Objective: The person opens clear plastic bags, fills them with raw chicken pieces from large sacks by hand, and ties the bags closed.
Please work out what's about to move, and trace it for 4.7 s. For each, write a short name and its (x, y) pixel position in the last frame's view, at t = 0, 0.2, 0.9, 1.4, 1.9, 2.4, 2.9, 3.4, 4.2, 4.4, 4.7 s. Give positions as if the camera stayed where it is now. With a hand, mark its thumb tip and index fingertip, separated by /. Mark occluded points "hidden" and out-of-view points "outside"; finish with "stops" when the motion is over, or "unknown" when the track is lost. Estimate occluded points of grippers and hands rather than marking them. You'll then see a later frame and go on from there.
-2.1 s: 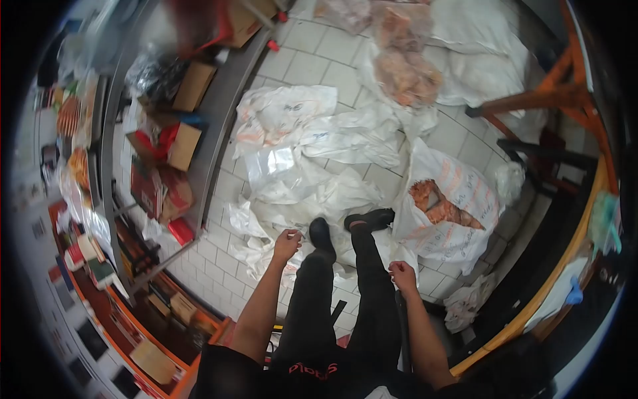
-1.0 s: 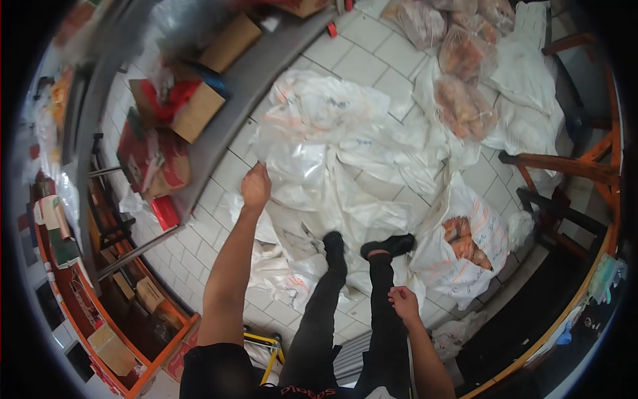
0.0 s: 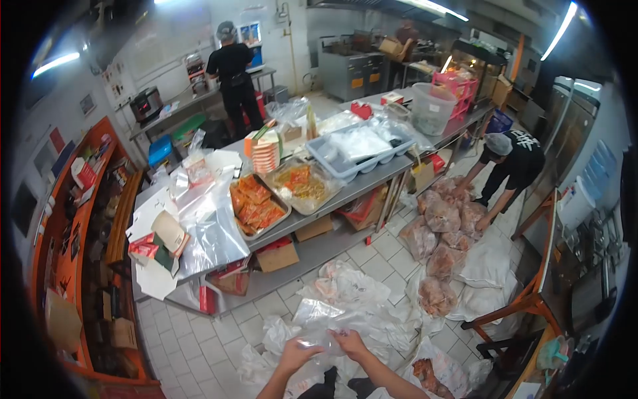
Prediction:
clear plastic bag: (324, 334) (296, 345) (300, 348) (400, 397) outside (344, 328) (352, 343) (353, 343) (358, 354) (367, 354) (364, 364)
left hand: (324, 347)/(318, 343) (250, 349)/(249, 345) (302, 389)/(299, 371) unknown
right hand: (334, 330)/(333, 334) (330, 311)/(331, 316) (304, 359)/(299, 357) (376, 342)/(373, 342) (364, 344)/(363, 345) (335, 367)/(339, 359) (357, 348)/(358, 346) (372, 346)/(377, 345) (408, 355)/(411, 356) (399, 364)/(405, 364) (378, 375)/(388, 369)

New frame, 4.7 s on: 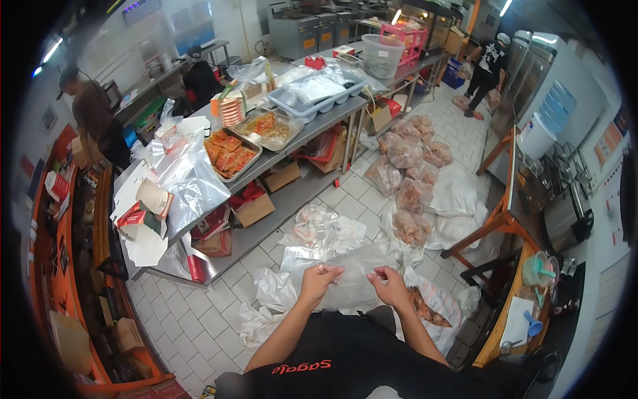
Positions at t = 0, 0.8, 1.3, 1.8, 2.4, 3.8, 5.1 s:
clear plastic bag: (354, 277) (341, 279) (339, 264) (344, 262) (367, 255) (402, 276) (397, 259)
sealed pack of raw chicken: hidden hidden hidden hidden hidden (435, 302) (426, 278)
left hand: (337, 269)/(341, 269) (322, 274)/(316, 266) (274, 267)/(266, 260) (270, 261)/(263, 255) (358, 272)/(351, 245) (398, 254)/(389, 251) (403, 241)/(400, 242)
right hand: (369, 277)/(376, 272) (374, 268)/(375, 259) (419, 256)/(425, 253) (435, 259)/(441, 254) (378, 248)/(394, 227) (427, 305)/(427, 308) (419, 288)/(434, 276)

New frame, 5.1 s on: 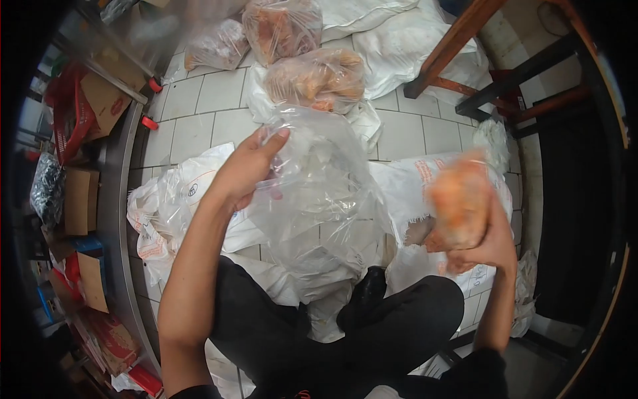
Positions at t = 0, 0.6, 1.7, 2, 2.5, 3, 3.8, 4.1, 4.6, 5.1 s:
clear plastic bag: (317, 199) (335, 201) (339, 201) (353, 215) (342, 228) (319, 240) (351, 227) (353, 225) (311, 217) (346, 222)
sealed pack of raw chicken: (459, 204) (304, 185) (340, 214) stops
sealed pack of raw chicken: hidden (458, 230) (458, 230) (468, 232) (451, 238) (446, 251) (325, 236) stops
sealed pack of raw chicken: hidden hidden hidden hidden hidden hidden hidden (468, 231) (463, 235) (428, 217)
left hand: (287, 130)/(288, 136) (362, 219)/(342, 197) (365, 212)/(368, 211) (325, 209)/(321, 207) (333, 223)/(329, 207) (313, 218)/(309, 207) (339, 214)/(333, 209) (345, 224)/(342, 220) (307, 238)/(295, 229) (336, 190)/(333, 204)
right hand: (454, 253)/(473, 179) (318, 212)/(318, 189) (399, 247)/(408, 240) (427, 238)/(459, 222) (436, 232)/(470, 229) (430, 257)/(450, 247) (385, 248)/(375, 244) (447, 256)/(454, 236) (440, 253)/(444, 251) (446, 230)/(456, 215)

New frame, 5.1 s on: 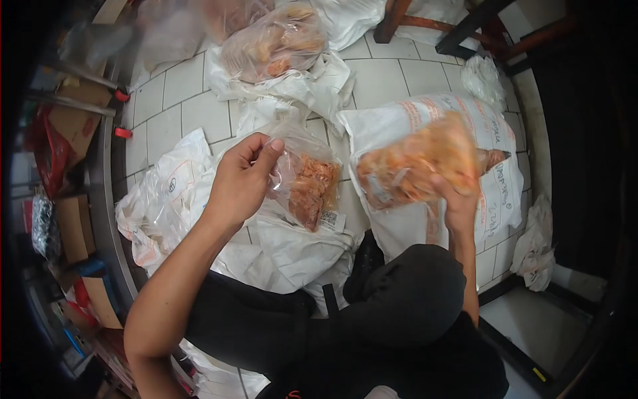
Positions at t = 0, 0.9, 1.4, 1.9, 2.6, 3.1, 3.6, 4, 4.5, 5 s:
clear plastic bag: (302, 180) (300, 187) (312, 181) (311, 153) (335, 148) (321, 152) (296, 186) (286, 191) (293, 181) (307, 166)
sealed pack of raw chicken: (417, 162) (350, 148) (322, 198) (262, 148) (273, 153) stops
sealed pack of raw chicken: hidden hidden hidden hidden (440, 164) (429, 171) (425, 179) (425, 177) (455, 204) (267, 191)
left hand: (281, 143)/(282, 160) (269, 160)/(267, 175) (291, 147)/(274, 129) (345, 196)/(338, 161) (322, 135)/(308, 116) (312, 134)/(294, 115) (286, 160)/(262, 142) (265, 164)/(243, 150) (253, 131)/(243, 126) (269, 125)/(253, 111)
right hand: (440, 173)/(450, 154) (353, 173)/(359, 143) (364, 237)/(352, 188) (303, 189)/(311, 166) (436, 177)/(455, 147) (427, 182)/(443, 164) (440, 198)/(457, 192) (414, 167)/(424, 162) (498, 192)/(494, 180) (297, 202)/(296, 182)

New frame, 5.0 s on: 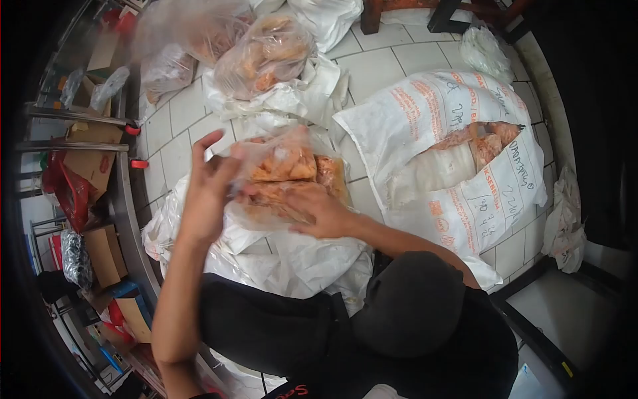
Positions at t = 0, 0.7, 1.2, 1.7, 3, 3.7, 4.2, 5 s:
clear plastic bag: (284, 180) (304, 159) (289, 160) (268, 182) (266, 189) (237, 252) (259, 228) (245, 321)
sealed pack of raw chicken: (330, 177) (330, 177) (330, 177) (330, 177) (330, 177) (335, 226) (353, 207) hidden
sealed pack of raw chicken: (282, 160) (282, 160) (282, 160) (282, 160) (282, 160) (297, 181) (325, 164) hidden
sealed pack of raw chicken: (269, 203) (249, 199) (249, 199) (249, 199) hidden (216, 248) (223, 229) hidden
sealed pack of raw chicken: hidden (449, 133) (448, 162) (445, 194) (236, 214) (235, 273) (244, 233) hidden
left hand: (236, 150)/(227, 136) (236, 136)/(226, 124) (226, 144)/(219, 131) (207, 153)/(208, 139) (221, 210)/(185, 169) (175, 191)/(157, 168) (194, 202)/(184, 180) (305, 253)/(278, 249)
right hand: (295, 212)/(292, 193) (452, 133)/(460, 109) (444, 172)/(458, 145) (447, 218)/(445, 197) (344, 176)/(344, 181) (309, 258)/(303, 235) (356, 250)/(351, 223) (252, 352)/(256, 349)

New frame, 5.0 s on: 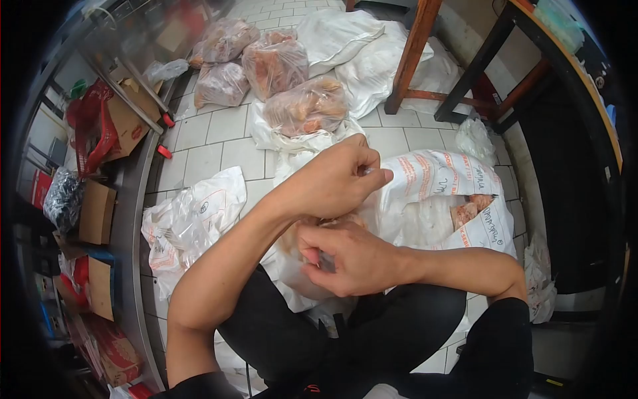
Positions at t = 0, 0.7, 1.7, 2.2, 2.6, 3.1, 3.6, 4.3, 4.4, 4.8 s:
clear plastic bag: (324, 229) (332, 232) (335, 234) (331, 234) (345, 234) (332, 232) (322, 249) (317, 236) (318, 237) (330, 239)
left hand: (385, 175)/(361, 184) (344, 222)/(342, 218) (343, 229)/(334, 224) (346, 226)/(338, 223) (320, 241)/(321, 232) (292, 212)/(286, 220) (337, 204)/(349, 207) (333, 195)/(337, 193) (330, 194)/(332, 195) (339, 213)/(331, 202)
right hand: (310, 268)/(320, 259) (357, 203)/(368, 197) (351, 241)/(345, 246) (366, 221)/(373, 211) (374, 253)/(390, 237) (369, 219)/(375, 227) (338, 225)/(343, 218) (333, 208)/(335, 207) (334, 207)/(338, 207) (338, 196)/(342, 198)

